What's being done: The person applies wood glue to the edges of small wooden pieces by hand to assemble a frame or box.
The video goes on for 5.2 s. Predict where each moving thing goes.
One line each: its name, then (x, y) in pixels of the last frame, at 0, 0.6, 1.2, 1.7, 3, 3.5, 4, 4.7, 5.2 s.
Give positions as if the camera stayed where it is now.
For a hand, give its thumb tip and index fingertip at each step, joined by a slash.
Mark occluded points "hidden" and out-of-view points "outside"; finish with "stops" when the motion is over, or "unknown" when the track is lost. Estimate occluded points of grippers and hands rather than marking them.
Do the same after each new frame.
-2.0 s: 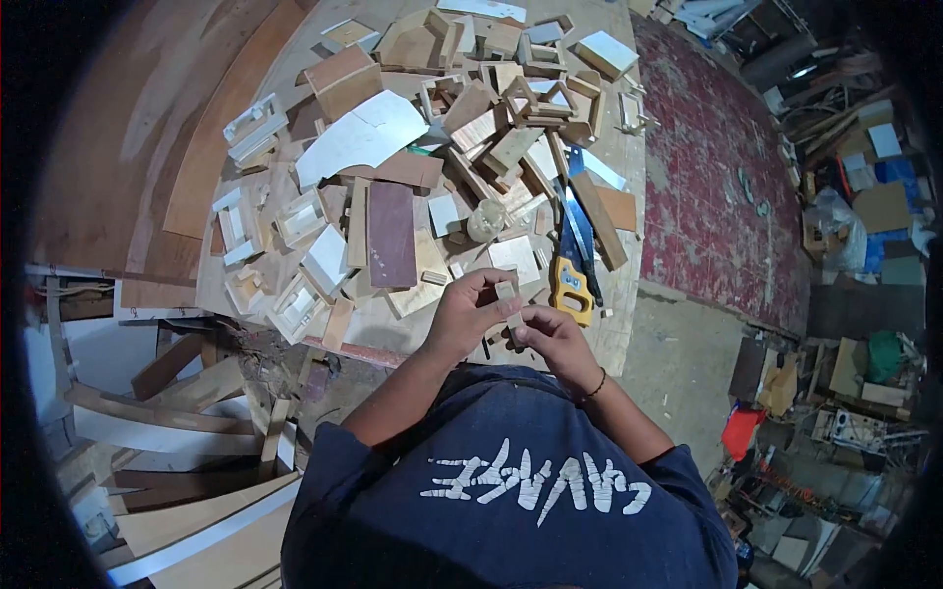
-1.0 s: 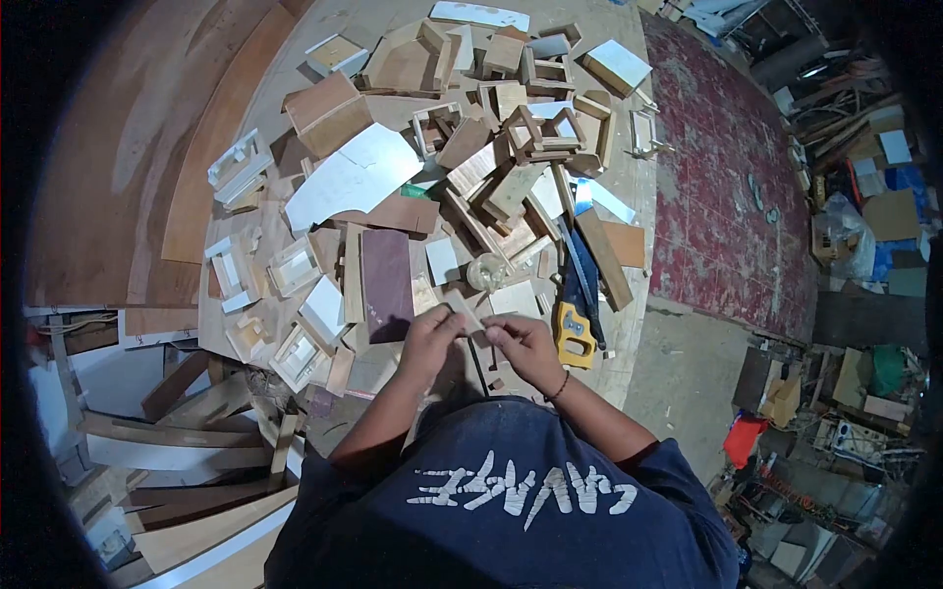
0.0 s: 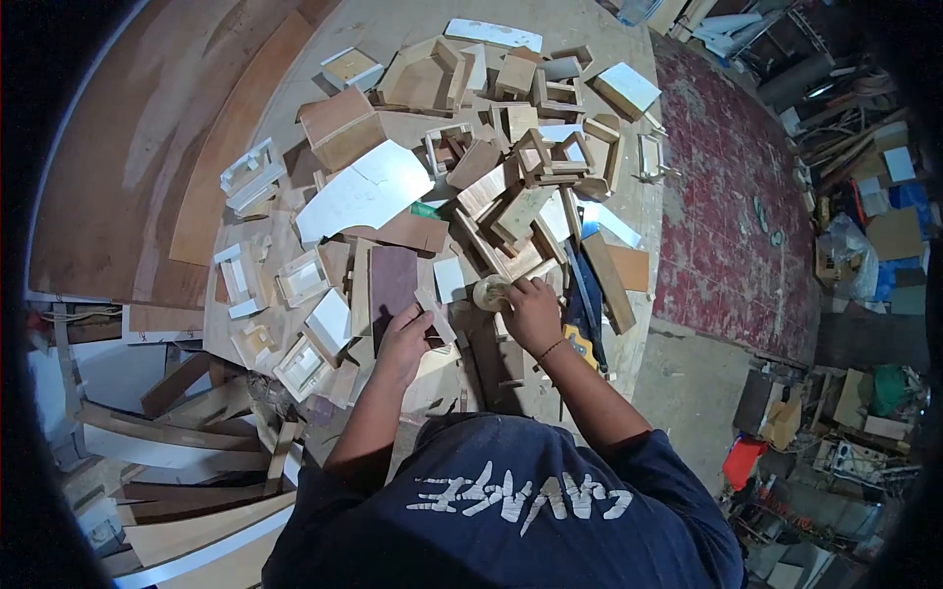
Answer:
small wooden strip: (435, 315) (420, 332) (489, 376) (500, 435) (516, 455) (512, 455) (506, 464) (508, 459) (490, 440)
glue applicator stick: (528, 278) (516, 276) (580, 367) (577, 401) (580, 421) (573, 430) (584, 424) (567, 435) (543, 419)
left hand: (429, 313)/(440, 301) (415, 330)/(423, 317) (483, 383)/(491, 353) (496, 445)/(507, 412) (513, 463)/(524, 435) (506, 461)/(521, 429) (496, 467)/(520, 435) (499, 461)/(514, 430) (483, 446)/(490, 418)
right hand: (503, 304)/(505, 295) (512, 294)/(511, 287) (638, 394)/(635, 380) (643, 447)/(643, 435) (642, 471)/(641, 463) (630, 475)/(631, 470) (651, 478)/(651, 464) (628, 478)/(629, 472) (598, 463)/(597, 453)

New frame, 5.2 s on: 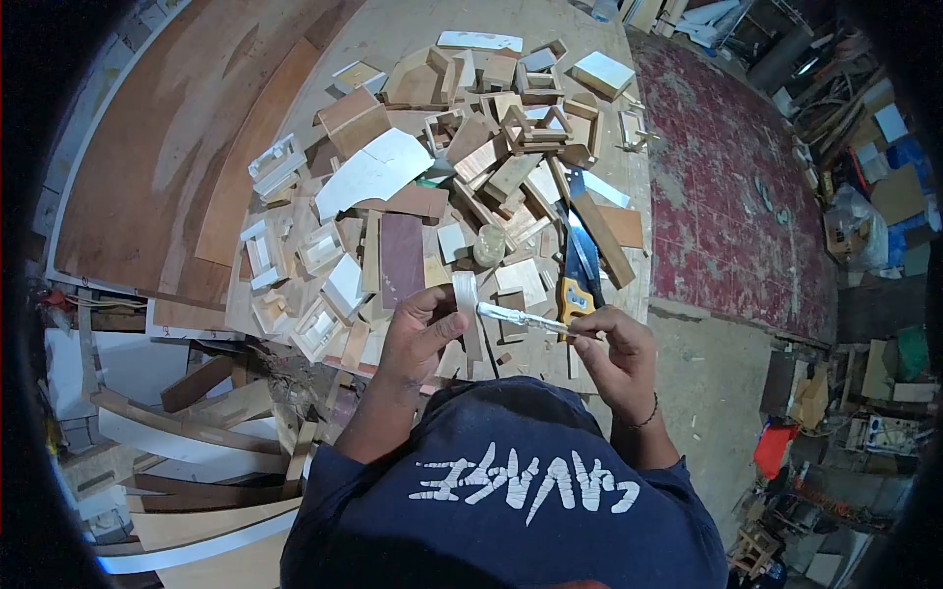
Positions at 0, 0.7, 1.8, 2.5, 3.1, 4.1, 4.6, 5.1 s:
small wooden strip: (469, 314) (404, 281) (407, 255) (411, 256) (413, 268) (483, 323) (489, 349) (476, 342)
glue applicator stick: (530, 321) (497, 235) (500, 234) (514, 245) (511, 261) (557, 320) (558, 359) (541, 360)
left hand: (461, 316)/(469, 295) (396, 276)/(404, 263) (401, 251)/(410, 241) (404, 253)/(414, 245) (407, 263)/(413, 253) (474, 325)/(482, 300) (484, 362)/(487, 334) (485, 358)/(486, 329)
right hand: (581, 338)/(579, 328) (503, 239)/(503, 237) (501, 242)/(500, 240) (536, 249)/(537, 246) (527, 278)/(530, 276) (598, 338)/(588, 340) (603, 371)/(597, 373) (591, 363)/(589, 376)

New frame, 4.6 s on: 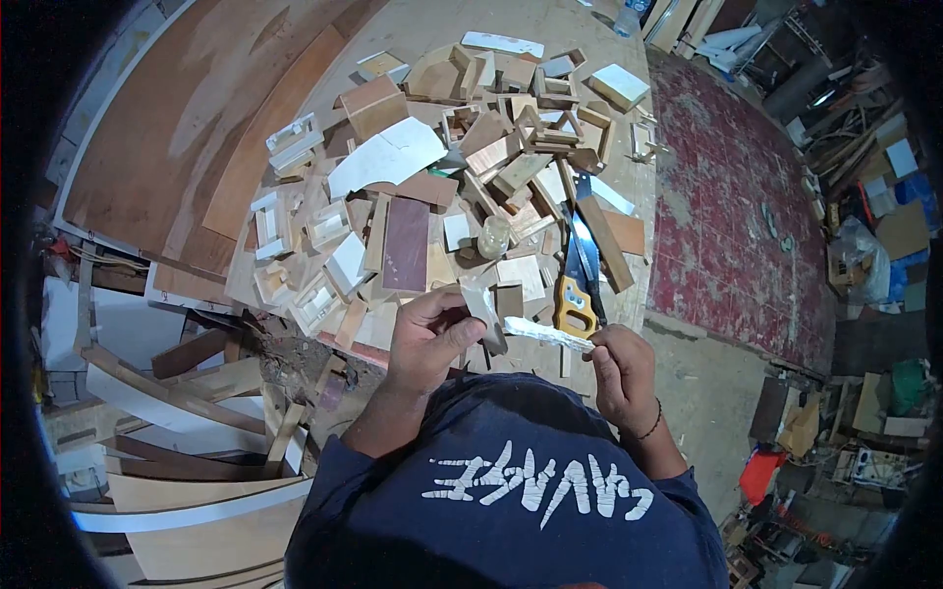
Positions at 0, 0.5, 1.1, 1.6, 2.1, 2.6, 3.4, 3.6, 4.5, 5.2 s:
small wooden strip: (483, 314) (472, 307) (466, 306) (464, 311) (459, 307) (465, 306) (460, 306) (474, 313) (449, 299) (447, 298)
glue applicator stick: (551, 336) (534, 334) (534, 334) (531, 341) (534, 347) (540, 343) (534, 332) (531, 331) (535, 336) (531, 346)
left hand: (477, 325)/(483, 299) (478, 323)/(483, 295) (462, 323)/(471, 297) (456, 322)/(463, 293) (448, 314)/(454, 283) (451, 304)/(464, 281) (453, 313)/(450, 289) (465, 322)/(462, 301) (443, 308)/(438, 283) (436, 307)/(439, 283)
right hand: (594, 350)/(589, 353) (584, 340)/(580, 355) (584, 341)/(581, 354) (582, 348)/(582, 359) (582, 354)/(584, 360) (583, 355)/(582, 355) (574, 364)/(570, 352) (569, 365)/(567, 351) (580, 367)/(577, 353) (578, 365)/(576, 358)

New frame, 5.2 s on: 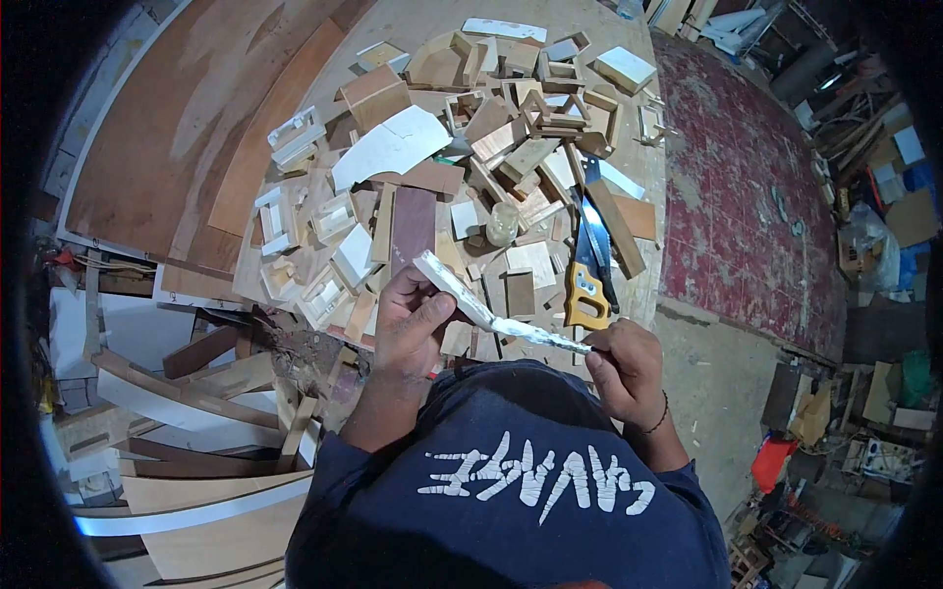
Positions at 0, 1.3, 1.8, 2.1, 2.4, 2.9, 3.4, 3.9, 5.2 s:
small wooden strip: (454, 290) (487, 304) (495, 309) (504, 322) (505, 332) (501, 337) (500, 345) (504, 314) (499, 327)
glue applicator stick: (542, 337) (512, 360) (506, 354) (499, 350) (493, 349) (534, 295) (520, 294) (480, 356) (482, 381)
left hand: (443, 300)/(446, 275) (475, 298)/(493, 281) (486, 314)/(488, 293) (494, 330)/(494, 310) (495, 333)/(497, 313) (490, 327)/(510, 319) (487, 330)/(514, 318) (488, 304)/(508, 300) (490, 324)/(514, 314)
right hand: (591, 357)/(588, 350) (555, 366)/(551, 351) (551, 369)/(551, 351) (535, 368)/(537, 351) (538, 363)/(537, 346) (555, 332)/(558, 322) (551, 333)/(552, 321) (534, 370)/(528, 359) (522, 378)/(529, 363)

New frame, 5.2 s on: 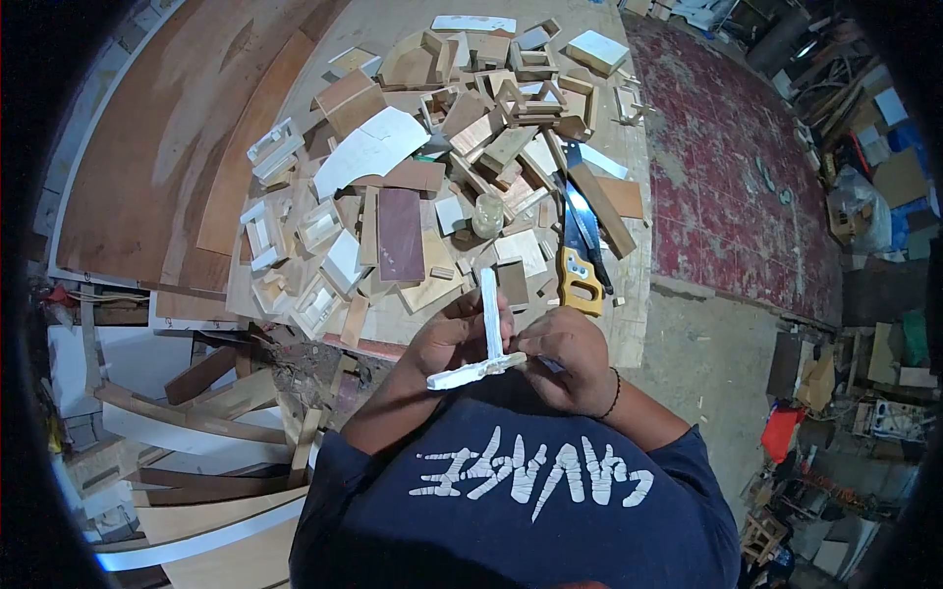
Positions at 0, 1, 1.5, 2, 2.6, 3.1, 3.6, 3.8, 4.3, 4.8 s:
small wooden strip: (491, 315) (507, 342) (511, 358) (492, 339) (498, 321) (494, 302) (482, 298) (479, 300) (475, 285) (472, 280)
glue applicator stick: (477, 371) (495, 374) (491, 359) (520, 281) (507, 284) (481, 319) (487, 348) (504, 309) (472, 309) (467, 275)
left hand: (481, 313)/(504, 301) (499, 341)/(516, 326) (499, 357)/(514, 343) (473, 338)/(502, 317) (485, 314)/(502, 292) (469, 306)/(502, 278) (466, 291)/(488, 276) (465, 297)/(468, 292) (464, 289)/(458, 278) (460, 282)/(453, 275)
right hand: (519, 365)/(523, 348) (525, 363)/(532, 351) (529, 353)/(536, 341) (537, 330)/(537, 309) (538, 322)/(533, 306) (531, 343)/(524, 327) (534, 357)/(529, 346) (538, 337)/(542, 324) (512, 332)/(511, 317) (502, 313)/(502, 303)

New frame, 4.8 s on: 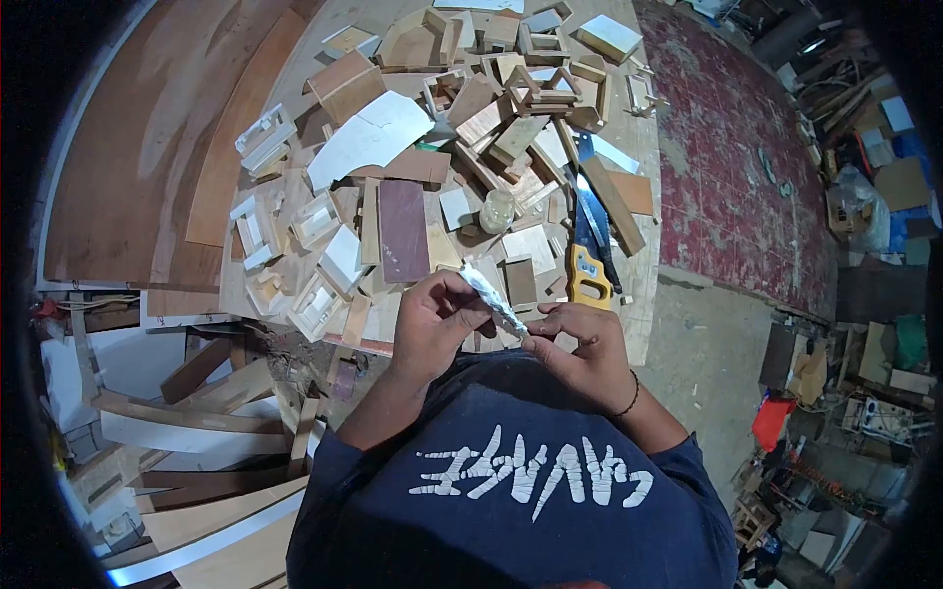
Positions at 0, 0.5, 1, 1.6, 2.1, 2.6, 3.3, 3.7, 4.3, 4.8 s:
small wooden strip: (498, 305) (500, 298) (509, 311) (489, 300) (466, 271) (469, 250) (525, 300) (525, 363) (539, 376) (548, 365)
glue applicator stick: (494, 300) (524, 260) (501, 290) (543, 213) (512, 199) (531, 224) (588, 315) (589, 357) (610, 360) (619, 359)
left hand: (486, 307)/(477, 298) (489, 300)/(483, 291) (497, 314)/(492, 298) (478, 292)/(493, 278) (454, 269)/(462, 257) (460, 259)/(459, 244) (499, 299)/(504, 282) (520, 365)/(526, 352) (525, 380)/(535, 366) (530, 374)/(537, 360)
right hand: (531, 343)/(531, 331) (546, 313)/(548, 301) (536, 326)/(536, 314) (566, 241)/(567, 240) (529, 210)/(537, 208) (573, 241)/(575, 235) (642, 330)/(644, 319) (649, 368)/(652, 366) (658, 367)/(667, 373) (665, 362)/(679, 368)

